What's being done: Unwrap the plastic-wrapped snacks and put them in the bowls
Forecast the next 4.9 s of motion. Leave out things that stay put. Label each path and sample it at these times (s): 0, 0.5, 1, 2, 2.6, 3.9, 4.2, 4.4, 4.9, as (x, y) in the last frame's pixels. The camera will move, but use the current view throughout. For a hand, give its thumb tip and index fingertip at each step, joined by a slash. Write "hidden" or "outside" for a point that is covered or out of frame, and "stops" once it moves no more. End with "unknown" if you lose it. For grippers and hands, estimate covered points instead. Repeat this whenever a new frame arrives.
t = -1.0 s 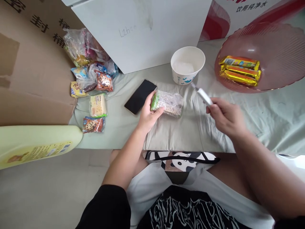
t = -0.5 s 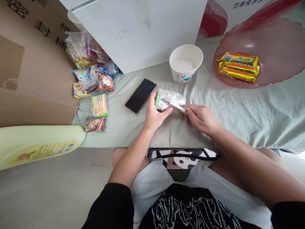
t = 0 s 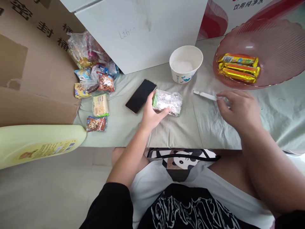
white utility knife: (212, 97) (228, 92) stops
green-edged cracker packets: (168, 102) (180, 112) (179, 111) (176, 124) (209, 110) (266, 52) stops
clear plastic wrap: (171, 102) (180, 110) (180, 109) (147, 107) (163, 101) (155, 114) (162, 140) (164, 135) (183, 113)
left hand: (169, 109)/(155, 91) (173, 115)/(171, 106) (153, 104)/(145, 97) (105, 101)/(131, 81) (130, 91)/(135, 100) (116, 95)/(134, 106) (133, 121)/(151, 125) (134, 106)/(144, 116) (164, 108)/(161, 104)
right hand: (216, 101)/(212, 99) (188, 116)/(184, 100) (218, 102)/(220, 91) (185, 113)/(179, 112) (212, 90)/(196, 100) (193, 113)/(196, 89) (180, 138)/(171, 111) (188, 123)/(188, 127) (225, 86)/(219, 82)

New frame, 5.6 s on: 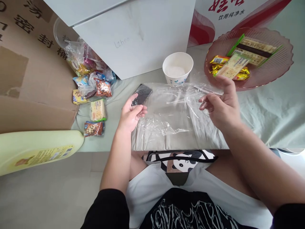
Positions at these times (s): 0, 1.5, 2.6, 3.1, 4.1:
clear plastic wrap: (172, 114) (171, 137) (174, 117) (175, 110) (173, 121)
left hand: (144, 104)/(137, 95) (155, 114)/(150, 117) (155, 112)/(162, 119) (161, 120)/(168, 114) (160, 114)/(162, 113)
right hand: (203, 94)/(209, 79) (198, 108)/(182, 109) (186, 111)/(185, 118) (195, 98)/(191, 97) (183, 114)/(183, 113)

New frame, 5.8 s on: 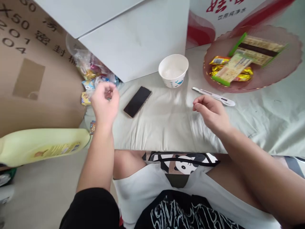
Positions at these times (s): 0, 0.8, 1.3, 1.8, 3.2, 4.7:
white utility knife: (214, 97) (202, 94) (190, 105) (188, 109) (207, 96) (207, 96)
blue and brown snack packets: (92, 127) (137, 124) (153, 120) (153, 117) (159, 124) (175, 115)
clear plastic wrap: hidden (136, 124) (153, 121) (155, 117) (149, 121) (172, 114)
left hand: (115, 90)/(115, 88) (136, 121)/(133, 110) (151, 112)/(145, 97) (155, 123)/(149, 106) (137, 108)/(139, 111) (160, 116)/(157, 110)
right hand: (193, 105)/(194, 106) (204, 106)/(202, 96) (194, 109)/(185, 106) (186, 114)/(186, 109) (179, 121)/(176, 124) (196, 105)/(197, 105)

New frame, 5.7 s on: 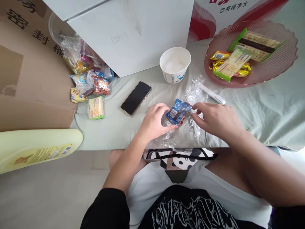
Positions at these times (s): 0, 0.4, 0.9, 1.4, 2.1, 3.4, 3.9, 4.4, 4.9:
blue and brown snack packets: (179, 112) (175, 117) (174, 117) (180, 117) hidden (226, 66) stops
clear plastic wrap: (183, 121) (183, 121) (180, 123) (171, 115) (170, 114) (164, 114) (172, 108) (170, 113) (171, 115)
left hand: (172, 122)/(166, 116) (172, 122)/(169, 123) (171, 121)/(168, 122) (158, 104)/(160, 110) (154, 102)/(153, 104) (141, 104)/(154, 113) (147, 99)/(140, 97) (148, 107)/(142, 99) (140, 104)/(137, 109)
right hand: (192, 113)/(194, 113) (176, 124)/(174, 109) (172, 129)/(170, 109) (175, 124)/(174, 107) unknown

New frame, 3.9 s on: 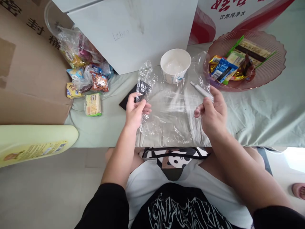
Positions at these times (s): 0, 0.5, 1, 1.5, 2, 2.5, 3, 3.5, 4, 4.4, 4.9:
clear plastic wrap: (172, 108) (169, 113) (170, 115) (172, 143) (165, 108) (172, 112) (168, 117) (167, 103) (166, 121) (166, 114) (170, 112)
left hand: (148, 98)/(140, 96) (148, 106)/(143, 98) (141, 103)/(137, 108) (158, 108)/(153, 114) (160, 108)/(168, 104) (154, 114)/(157, 116) (152, 108)/(157, 102) (157, 107)/(155, 105) (157, 120)/(157, 121) (155, 116)/(152, 124) (155, 111)/(150, 113)
right hand: (205, 95)/(205, 88) (199, 102)/(201, 95) (203, 101)/(205, 108) (191, 109)/(182, 114) (174, 108)/(175, 111) (187, 109)/(189, 114) (177, 110)/(182, 97) (182, 107)/(185, 109) (174, 122)/(172, 117) (176, 115)/(178, 122) (181, 110)/(180, 106)

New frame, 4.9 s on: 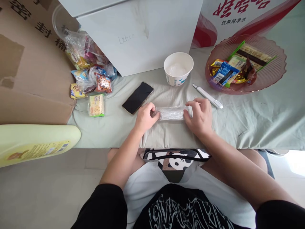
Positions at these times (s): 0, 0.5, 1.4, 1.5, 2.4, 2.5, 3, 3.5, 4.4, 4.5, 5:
white utility knife: (208, 96) (208, 96) (208, 96) (208, 96) (208, 96) (208, 96) (208, 96) (208, 96) (174, 107) (180, 105) (205, 103)
clear plastic wrap: (173, 113) (181, 113) (166, 133) (169, 131) (180, 67) stops
plastic-wrapped green-edged cracker pack: (97, 106) (97, 106) (97, 106) (97, 106) (97, 106) (97, 106) (98, 109) (164, 104) (159, 101) (153, 97) (170, 109)
left hand: (158, 112)/(153, 114) (148, 106)/(156, 107) (159, 115)/(160, 126) (168, 121)/(162, 128) (182, 59)/(185, 59) (165, 62)/(167, 65) (106, 115)/(98, 107) (149, 96)/(158, 97) (159, 108)/(150, 91) (151, 103)/(140, 87) (166, 115)/(162, 106)
right hand: (184, 112)/(182, 107) (180, 114)/(179, 118) (174, 125)/(171, 131) (172, 127)/(173, 130) (183, 114)/(179, 104) (183, 115)/(179, 105) (182, 116)/(179, 107) (195, 108)/(196, 101) (184, 112)/(175, 110) (189, 110)/(180, 108) (185, 113)/(180, 103)

